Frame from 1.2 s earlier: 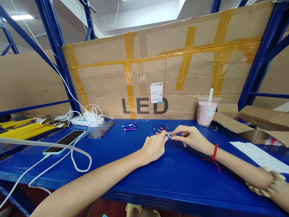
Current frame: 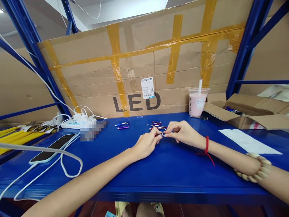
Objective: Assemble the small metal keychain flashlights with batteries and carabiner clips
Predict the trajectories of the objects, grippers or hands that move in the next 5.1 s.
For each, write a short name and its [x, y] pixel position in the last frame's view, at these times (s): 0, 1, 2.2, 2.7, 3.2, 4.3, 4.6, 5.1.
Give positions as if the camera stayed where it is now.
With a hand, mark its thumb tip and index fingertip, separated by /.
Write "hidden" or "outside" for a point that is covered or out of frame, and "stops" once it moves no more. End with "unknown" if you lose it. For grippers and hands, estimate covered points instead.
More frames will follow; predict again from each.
left hand: [160, 136]/[160, 138] [161, 137]/[168, 135] [161, 134]/[161, 139] [163, 138]/[164, 142] [162, 137]/[165, 138] [162, 135]/[165, 135] [161, 136]/[163, 138] [161, 137]/[163, 138]
right hand: [163, 136]/[165, 137] [164, 136]/[169, 139] [162, 135]/[163, 134] [164, 138]/[166, 138] [162, 137]/[166, 141] [167, 134]/[166, 135] [167, 134]/[166, 137] [162, 135]/[169, 144]

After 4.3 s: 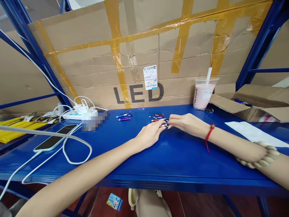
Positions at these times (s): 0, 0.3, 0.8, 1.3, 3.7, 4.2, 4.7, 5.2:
red metal keychain flashlight: [163, 125] [164, 127] [163, 127] [163, 123] [144, 115] [147, 116] [149, 116] [152, 116]
red carabiner clip with end cap: [159, 115] [159, 115] [159, 115] [159, 115] hidden [157, 117] [158, 108] [158, 109]
left hand: [165, 126]/[168, 126] [164, 127]/[166, 129] [163, 128]/[166, 129] [164, 125]/[169, 122] [155, 112]/[148, 117] [153, 115]/[148, 118] unknown
right hand: [169, 125]/[168, 127] [170, 125]/[168, 128] [165, 126]/[172, 135] [164, 122]/[169, 131] [155, 122]/[154, 120] [156, 121]/[153, 122] [161, 110]/[157, 112] [160, 111]/[154, 109]

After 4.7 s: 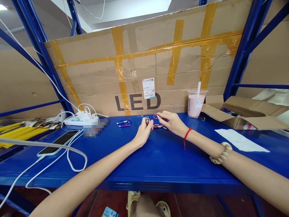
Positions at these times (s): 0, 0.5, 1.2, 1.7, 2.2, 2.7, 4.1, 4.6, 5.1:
red metal keychain flashlight: [148, 123] [150, 123] [145, 124] [146, 124] [146, 124] [147, 123] [154, 129] stops
red carabiner clip with end cap: [156, 116] [155, 117] [154, 124] [154, 126] [154, 127] [156, 121] [165, 127] stops
blue metal keychain flashlight: [121, 123] [121, 123] [121, 123] [121, 123] [121, 123] [121, 123] [121, 123] [128, 123] [134, 124]
blue carabiner clip with end cap: [129, 122] [129, 122] [129, 122] [129, 122] [129, 122] [129, 122] [129, 122] [133, 123] [138, 125]
right hand: [158, 118]/[155, 120] [157, 119]/[152, 117] [152, 122]/[151, 127] [152, 130]/[150, 129] [152, 131]/[153, 133] [155, 122]/[156, 127] [164, 128]/[165, 130] [163, 123]/[165, 122] [163, 122]/[164, 122]

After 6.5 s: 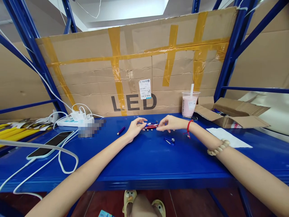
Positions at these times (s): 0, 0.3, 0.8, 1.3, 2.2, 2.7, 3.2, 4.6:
blue metal keychain flashlight: [145, 125] [145, 127] [141, 120] [145, 123] [141, 124] [142, 124] [143, 123] [144, 125]
blue carabiner clip with end cap: [170, 142] [170, 142] [158, 122] [156, 123] [151, 125] [152, 125] [150, 126] hidden
left hand: [148, 123]/[148, 121] [147, 124]/[147, 118] [150, 121]/[145, 121] [154, 120]/[149, 125] [151, 123]/[144, 124] [151, 124]/[145, 125] [149, 123]/[145, 126] [156, 131]/[147, 127]
right hand: [157, 130]/[159, 131] [172, 143]/[166, 140] [156, 121]/[154, 119] [154, 116]/[152, 115] [152, 125]/[148, 122] [151, 126]/[148, 124] [150, 129]/[150, 131] [153, 122]/[156, 126]

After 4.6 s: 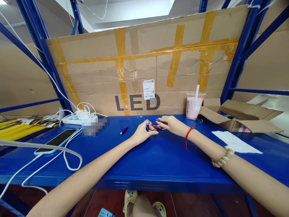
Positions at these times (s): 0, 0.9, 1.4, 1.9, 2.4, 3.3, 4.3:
small silver button battery: hidden [188, 138] [169, 140] [161, 130] [152, 124] [152, 124] hidden
left hand: [159, 132]/[150, 127] [158, 137]/[151, 130] [158, 136]/[151, 130] [158, 130]/[152, 131] [156, 128]/[156, 127] [155, 126]/[153, 129] [148, 127]/[148, 126]
right hand: [157, 123]/[159, 127] [187, 143]/[187, 137] [170, 143]/[169, 139] [160, 131]/[161, 132] [153, 124]/[151, 124] [153, 124]/[153, 124] [158, 126]/[154, 127]

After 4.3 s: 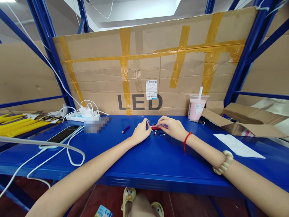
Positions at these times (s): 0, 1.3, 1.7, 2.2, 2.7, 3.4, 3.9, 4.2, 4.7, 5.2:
left hand: [150, 126]/[150, 126] [154, 128]/[153, 129] [154, 130]/[153, 130] [151, 128]/[151, 128] [152, 131]/[151, 129] [153, 133]/[149, 128] stops
right hand: [159, 126]/[156, 127] [156, 130]/[157, 131] [154, 125]/[154, 125] [153, 129]/[152, 125] [156, 132]/[153, 131] [154, 133]/[154, 134] [155, 134]/[154, 135] [155, 134]/[155, 135] [155, 133]/[153, 134] [154, 133]/[152, 134]

